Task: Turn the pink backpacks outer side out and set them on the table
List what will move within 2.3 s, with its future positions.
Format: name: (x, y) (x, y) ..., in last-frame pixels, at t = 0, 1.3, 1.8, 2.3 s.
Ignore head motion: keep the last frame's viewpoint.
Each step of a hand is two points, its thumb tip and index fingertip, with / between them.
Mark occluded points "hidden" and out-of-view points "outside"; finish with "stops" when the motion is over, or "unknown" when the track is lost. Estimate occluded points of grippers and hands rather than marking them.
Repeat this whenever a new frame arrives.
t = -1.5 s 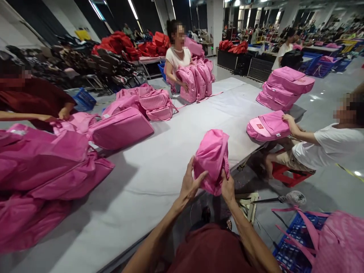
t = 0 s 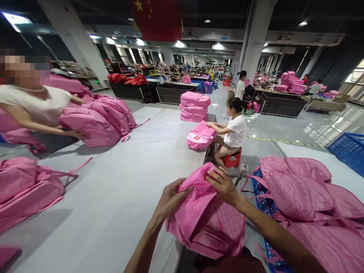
pink backpack with checkered panel: (205, 214) (243, 171) stops
left hand: (193, 185)/(192, 182) (239, 152)/(234, 159) (239, 158)/(236, 167) (238, 155)/(233, 163)

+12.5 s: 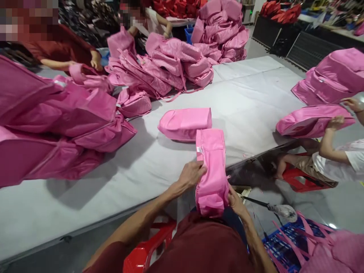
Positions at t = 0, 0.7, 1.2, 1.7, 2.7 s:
pink backpack with checkered panel: (211, 171) (242, 176) (233, 172) (211, 163) (223, 171)
left hand: (205, 167)/(201, 173) (237, 172)/(232, 168) (226, 165)/(224, 164) (205, 140)/(201, 142) (221, 142)/(214, 145)
right hand: (224, 193)/(222, 179) (256, 178)/(246, 173) (263, 159)/(248, 161) (255, 184)/(256, 194) (247, 198)/(249, 198)

